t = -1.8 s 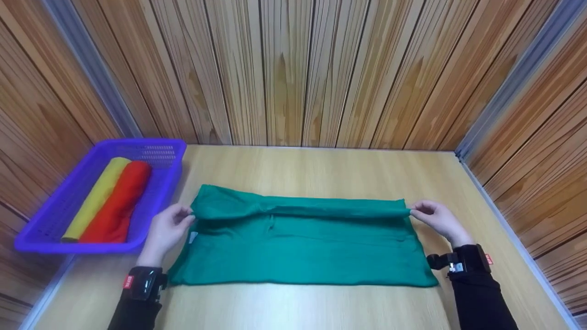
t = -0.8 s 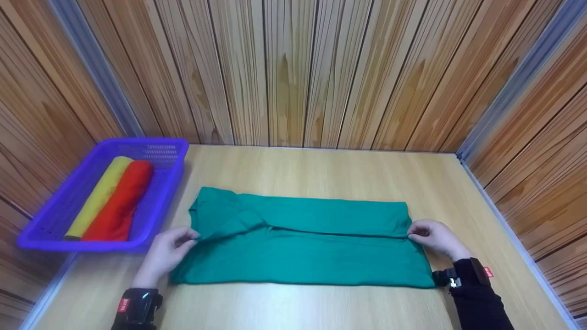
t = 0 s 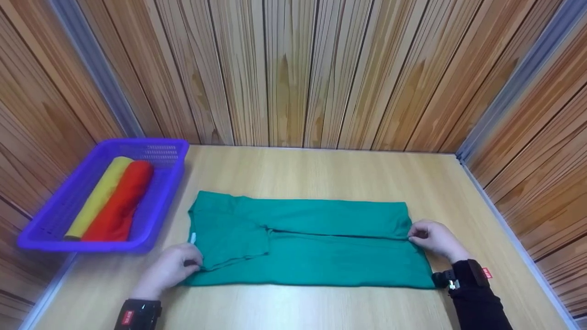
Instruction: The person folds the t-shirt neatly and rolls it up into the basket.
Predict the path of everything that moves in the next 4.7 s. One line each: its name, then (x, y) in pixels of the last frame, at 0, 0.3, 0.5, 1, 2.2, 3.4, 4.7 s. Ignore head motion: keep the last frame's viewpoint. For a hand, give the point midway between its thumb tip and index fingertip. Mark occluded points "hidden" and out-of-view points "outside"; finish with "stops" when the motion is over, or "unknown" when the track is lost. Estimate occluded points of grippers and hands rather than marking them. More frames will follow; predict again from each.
green t-shirt: (301, 240) (301, 241) (301, 241) (301, 240) (301, 240) (304, 204) (305, 201)
left hand: (206, 267) (207, 269) (210, 267) (235, 244) (253, 251) (260, 211) (292, 222)
right hand: (414, 239) (415, 240) (415, 239) (401, 226) (368, 246) (363, 212) (366, 214)

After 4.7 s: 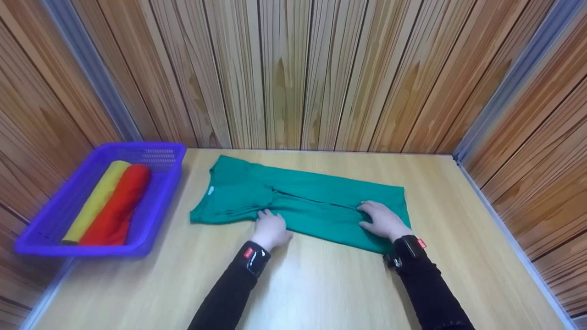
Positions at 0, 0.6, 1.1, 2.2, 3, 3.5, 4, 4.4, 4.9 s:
left hand: (289, 224) (285, 213) (287, 214) (328, 240) (306, 215) (303, 211) (303, 211) (304, 216) (317, 237)
right hand: (363, 216) (364, 225) (364, 225) (354, 204) (348, 212) (342, 229) (337, 234) (338, 216) (331, 198)

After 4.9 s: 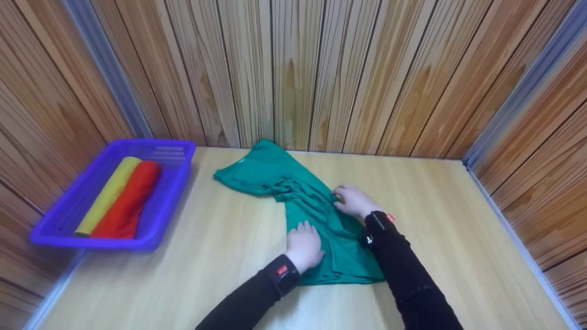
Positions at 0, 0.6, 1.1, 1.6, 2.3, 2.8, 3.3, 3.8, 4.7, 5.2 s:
left hand: (323, 238) (322, 237) (319, 228) (315, 227) (309, 224) (303, 217) (302, 221) (294, 240) (280, 257) (279, 255)
right hand: (337, 200) (331, 203) (339, 212) (337, 226) (334, 224) (330, 215) (332, 216) (343, 233) (344, 265) (342, 261)

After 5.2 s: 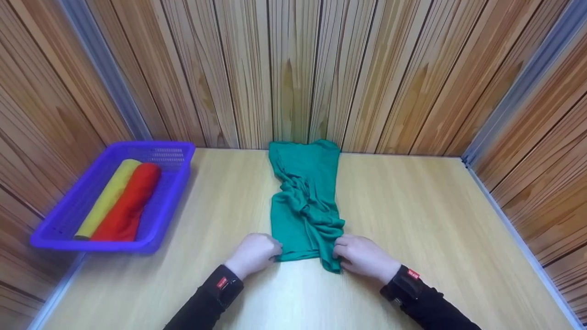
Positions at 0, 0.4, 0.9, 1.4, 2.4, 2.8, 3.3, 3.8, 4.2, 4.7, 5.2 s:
left hand: (280, 255) (276, 255) (272, 250) (268, 241) (265, 220) (267, 213) (267, 214) (265, 216) (264, 218) (268, 237) (271, 257)
right hand: (342, 260) (348, 261) (357, 259) (362, 251) (358, 231) (352, 221) (352, 224) (352, 223) (356, 221) (349, 235) (342, 251)

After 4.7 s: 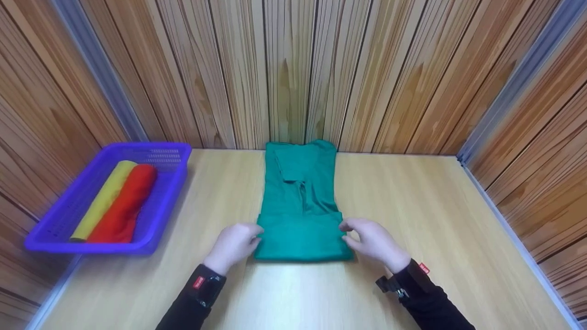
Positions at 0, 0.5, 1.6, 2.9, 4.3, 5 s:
left hand: (266, 237) (268, 257) (267, 266) (271, 245) (268, 244) (272, 240)
right hand: (346, 234) (339, 250) (350, 263) (349, 242) (333, 245) (331, 253)

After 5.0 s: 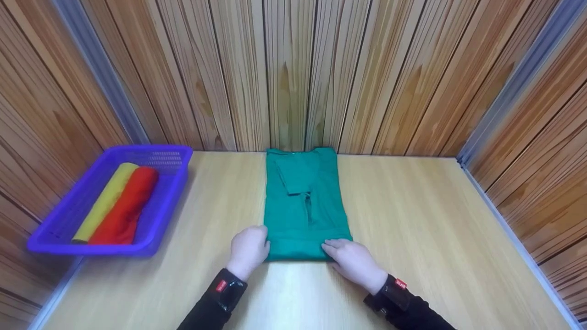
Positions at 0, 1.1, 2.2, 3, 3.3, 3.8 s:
left hand: (272, 242) (275, 254) (276, 260) (277, 245) stops
right hand: (331, 254) (334, 251) (338, 259) (334, 241) (335, 240) (325, 235)

